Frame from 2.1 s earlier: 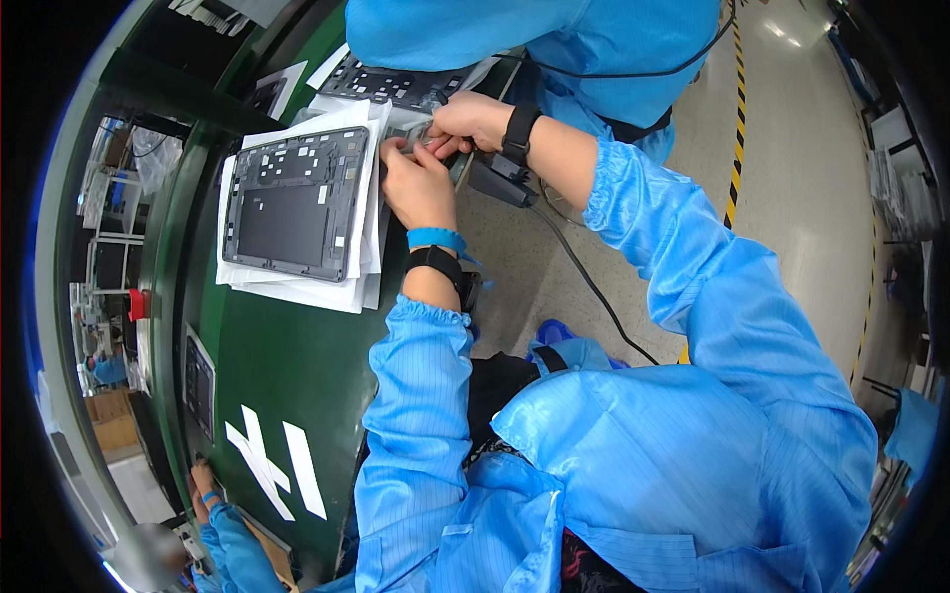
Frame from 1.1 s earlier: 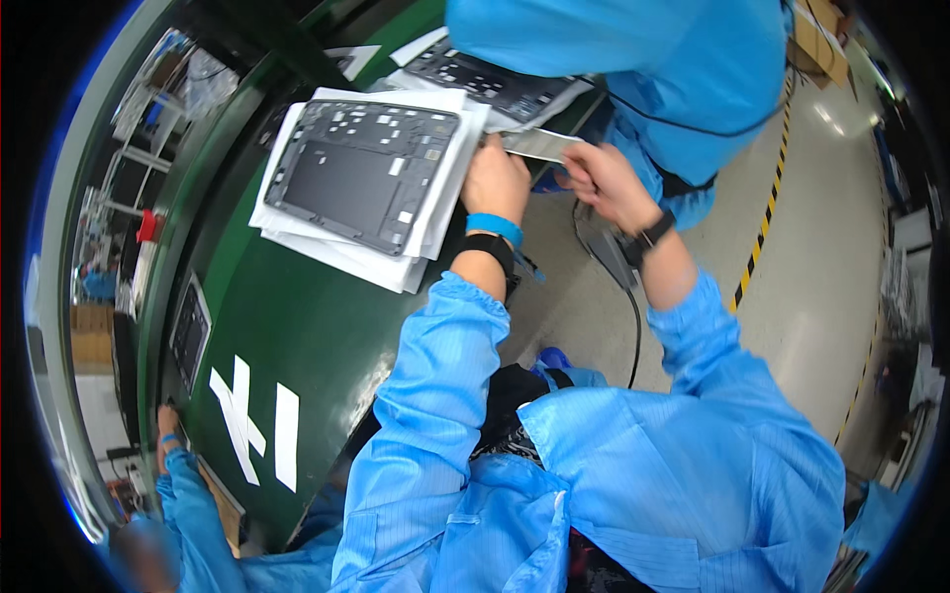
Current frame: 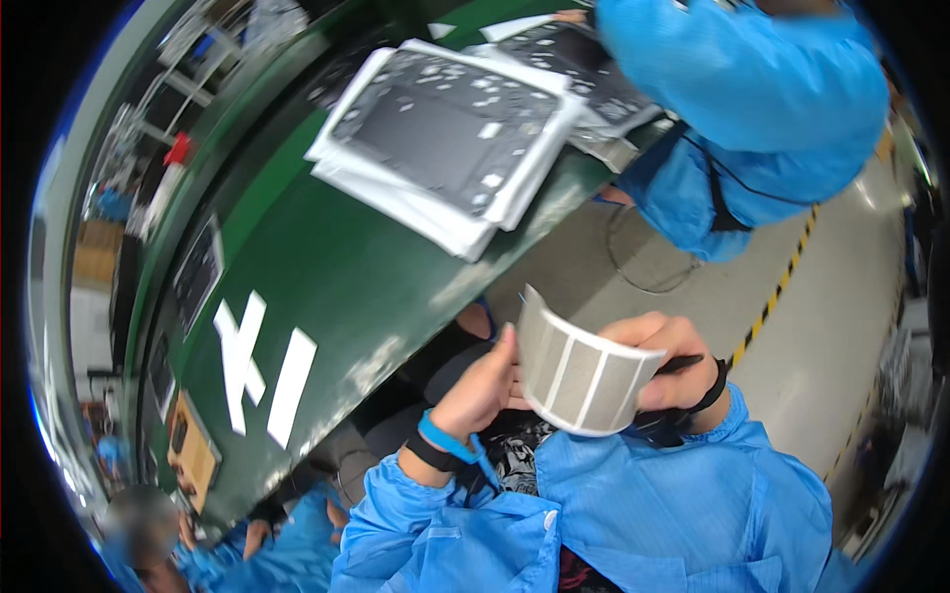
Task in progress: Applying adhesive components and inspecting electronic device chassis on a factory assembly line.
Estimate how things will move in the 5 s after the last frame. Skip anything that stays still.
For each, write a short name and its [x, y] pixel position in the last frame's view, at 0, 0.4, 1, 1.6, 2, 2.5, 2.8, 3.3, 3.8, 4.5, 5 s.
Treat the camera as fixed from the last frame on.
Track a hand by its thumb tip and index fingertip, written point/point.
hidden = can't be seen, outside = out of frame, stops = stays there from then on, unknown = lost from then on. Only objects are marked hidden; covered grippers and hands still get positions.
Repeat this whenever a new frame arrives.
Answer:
strip of gray adhesive pads: [579, 380] [287, 377] [293, 370] [281, 371] [281, 372] [299, 382] stops
black tweezers: [677, 363] [424, 312] [275, 276] [270, 292] [266, 294] [353, 240] [412, 251] [436, 263] [430, 259] [401, 230] [295, 295]
tablet chassis on white sheet: hidden [331, 90] [331, 90] [331, 90] [331, 90] [331, 90] [331, 90] [332, 95] [239, 178] [333, 309] [352, 301]
left hand: [510, 328]/[548, 346] [268, 369]/[270, 366] [315, 354]/[276, 332] [314, 365]/[275, 334] [315, 367]/[277, 335] [205, 281]/[211, 274] [284, 156]/[289, 163] [298, 144]/[295, 147] [180, 224]/[184, 226] [291, 366]/[288, 355] [317, 369]/[296, 353]
right hand: [644, 409]/[611, 392] [380, 421]/[388, 416] [263, 295]/[271, 299] [261, 301]/[271, 301] [257, 304]/[259, 305] [342, 234]/[340, 238] [394, 249]/[388, 248] [419, 259]/[410, 245] [411, 255]/[403, 242] [398, 220]/[383, 209] [284, 300]/[288, 295]

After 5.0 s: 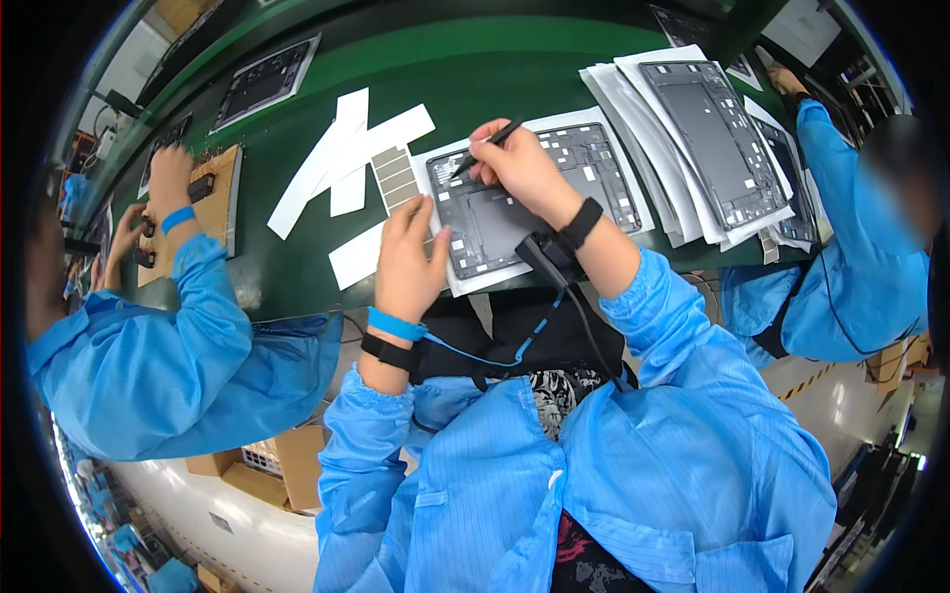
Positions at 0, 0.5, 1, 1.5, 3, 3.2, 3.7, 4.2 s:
strip of gray adhesive pads: [398, 184] [398, 184] [398, 184] [415, 224] [404, 206] [404, 206] [404, 206] [414, 222]
black tweezers: [485, 148] [484, 167] [483, 167] [483, 103] [505, 232] [501, 240] [499, 241] [445, 113]
left hand: [444, 232]/[429, 201] [451, 241]/[437, 214] [463, 224]/[443, 195] [420, 194]/[393, 163] [459, 277]/[438, 239] [457, 278]/[438, 240] [475, 278]/[459, 240] [422, 234]/[400, 199]
right hand: [471, 144]/[472, 142] [465, 166]/[468, 167] [466, 169]/[470, 170] [453, 105]/[452, 115] [486, 231]/[485, 231] [482, 240]/[484, 234] [478, 240]/[482, 235] [421, 120]/[426, 129]

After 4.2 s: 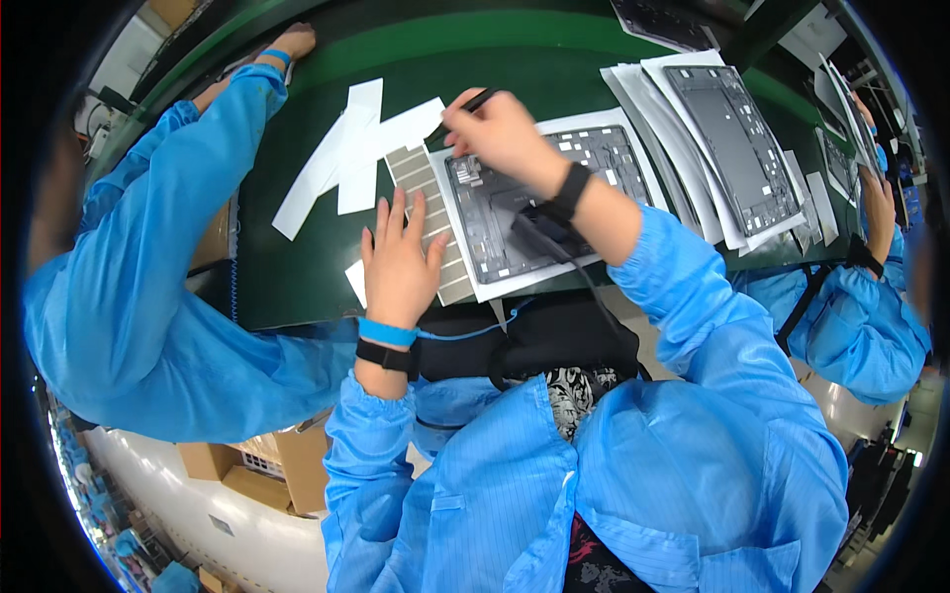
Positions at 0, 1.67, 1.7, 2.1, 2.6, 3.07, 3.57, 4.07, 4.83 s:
strip of gray adhesive pads: [433, 219] [382, 225] [383, 223] [446, 203] stops
black tweezers: [469, 107] [681, 195] [679, 196] [678, 197] [670, 200] [704, 198] [656, 229] [654, 222] [661, 240]
tablet chassis on white sheet: [549, 203] [549, 203] [549, 203] [549, 203] [549, 203] [549, 203] [549, 201] [557, 181] [337, 23]
left hand: [440, 233]/[418, 195] [383, 257]/[393, 187] [381, 262]/[396, 187] [519, 261]/[520, 220] [641, 251]/[637, 202] [596, 221]/[584, 184] [442, 223]/[429, 235] [445, 184]/[433, 196] [259, 34]/[255, 26]
right hand: [444, 113]/[447, 122] [673, 190]/[667, 189] [671, 191]/[665, 190] [671, 198]/[669, 198] [661, 196]/[663, 194] [685, 190]/[678, 185] [647, 230]/[647, 208] [640, 231]/[642, 211] [644, 254]/[651, 231]

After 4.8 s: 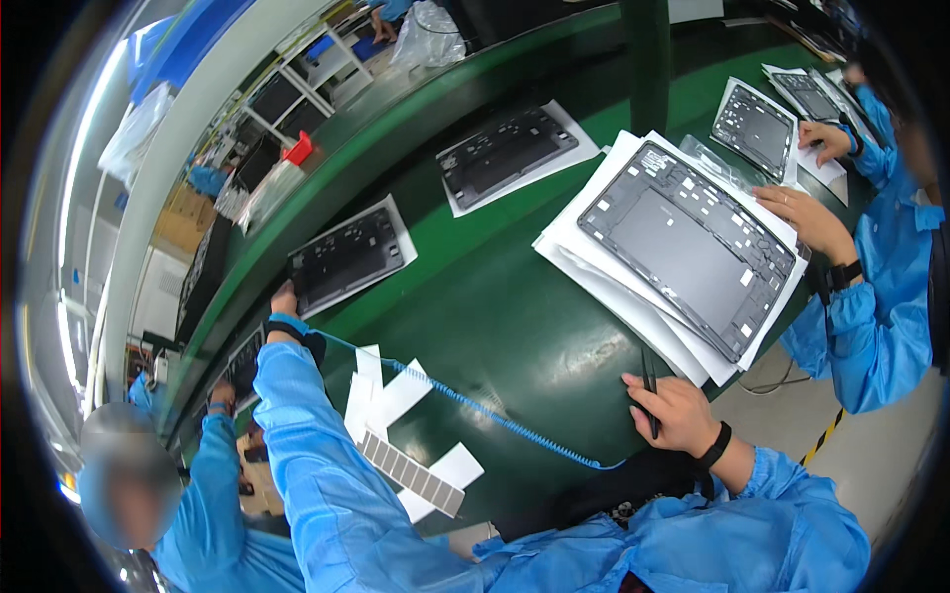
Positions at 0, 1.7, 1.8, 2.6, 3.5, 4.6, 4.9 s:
strip of gray adhesive pads: [411, 474] [402, 460] [409, 463] [452, 485] [462, 480] [426, 436] [426, 436]
black tweezers: [649, 390] [646, 375] [646, 375] [444, 400] [446, 397] [482, 396] [482, 395]
tablet chassis on white sheet: [344, 259] [259, 416] stops
tablet chassis on white sheet: [508, 154] [546, 381] [546, 381] [537, 391] stops
left hand: [289, 283]/[284, 275] [465, 474]/[439, 455] [468, 479]/[442, 458] [477, 463]/[455, 438] [480, 464]/[456, 436] [469, 449]/[457, 421] [468, 447]/[457, 418]
right hand: [638, 409]/[632, 390] [635, 389]/[625, 372] [634, 389]/[624, 373] [432, 407]/[439, 408] [433, 401]/[428, 396] [468, 400]/[473, 400] [468, 399]/[473, 399]

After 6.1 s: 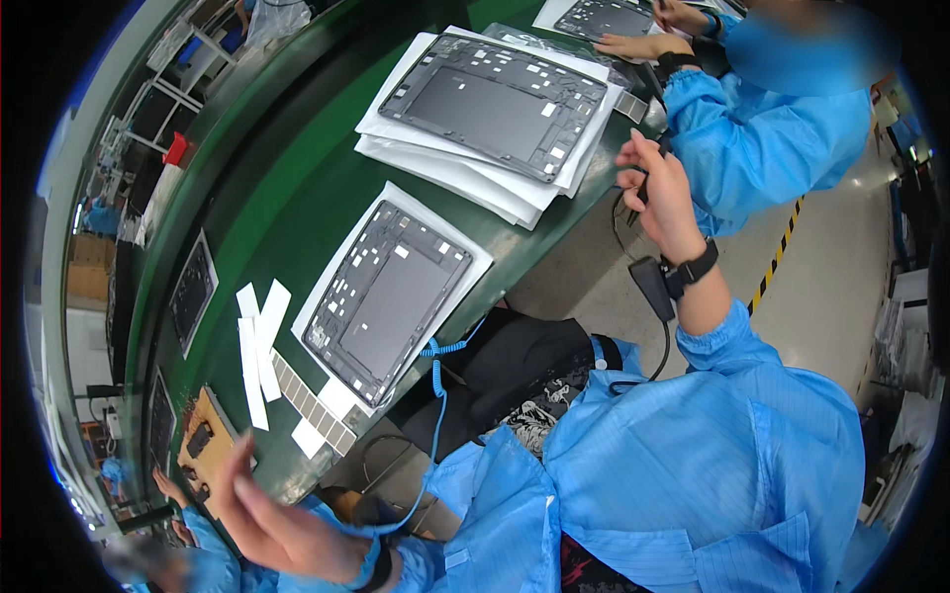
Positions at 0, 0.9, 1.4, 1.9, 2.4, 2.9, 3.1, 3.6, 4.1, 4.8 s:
stack of chassis with white sheets: [493, 105] [499, 104] [492, 80] [410, 63] [235, 175] [267, 195] [265, 190] [225, 229] stops
stack of chassis with white sheets: hidden hidden [479, 159] [479, 159] [479, 159] [479, 159] [479, 159] [508, 115] [507, 118] [357, 108]
left hand: [237, 478]/[231, 439] [400, 88]/[391, 110] [388, 65]/[393, 83] [300, 68]/[315, 81] [189, 230]/[199, 228] [240, 244]/[235, 262] [225, 225]/[212, 241] [413, 106]/[401, 116] [426, 96]/[408, 124] [288, 137]/[301, 154]
right hand: [640, 131]/[626, 150] [582, 110]/[577, 135] [587, 76]/[583, 82] [515, 37]/[520, 47] [276, 119]/[289, 121] [289, 157]/[310, 143] [280, 127]/[307, 122] [619, 132]/[629, 156] [560, 132]/[556, 153] [390, 82]/[397, 88]

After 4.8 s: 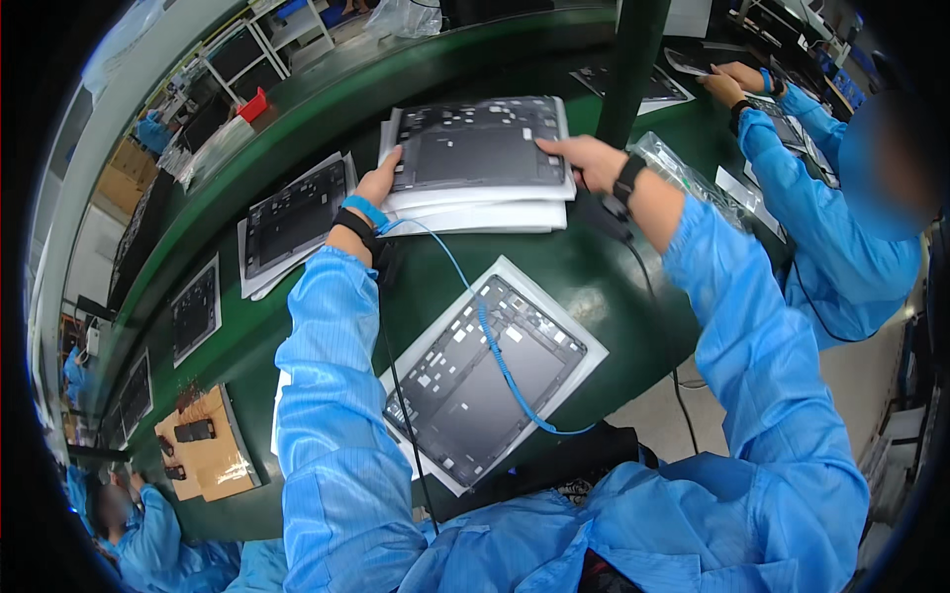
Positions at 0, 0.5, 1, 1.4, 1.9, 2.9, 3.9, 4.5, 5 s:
strip of gray adhesive pads: [358, 451] [358, 451] [358, 451] [367, 449] [411, 458] [423, 467] [409, 461] stops
black tweezers: hidden hidden hidden [484, 400] [493, 363] [363, 397] [383, 378] [371, 376] [370, 372]
stack of chassis with white sheets: [478, 148] [438, 136] [427, 150] stops
left hand: [397, 148]/[399, 170] [372, 160]/[362, 174] unknown
right hand: [537, 142]/[539, 151] [482, 113]/[492, 126] [520, 88]/[513, 132] [476, 404]/[468, 393] [478, 368]/[476, 365] [357, 412]/[360, 405] [369, 390]/[373, 388] [357, 387]/[355, 380] [357, 385]/[367, 383]

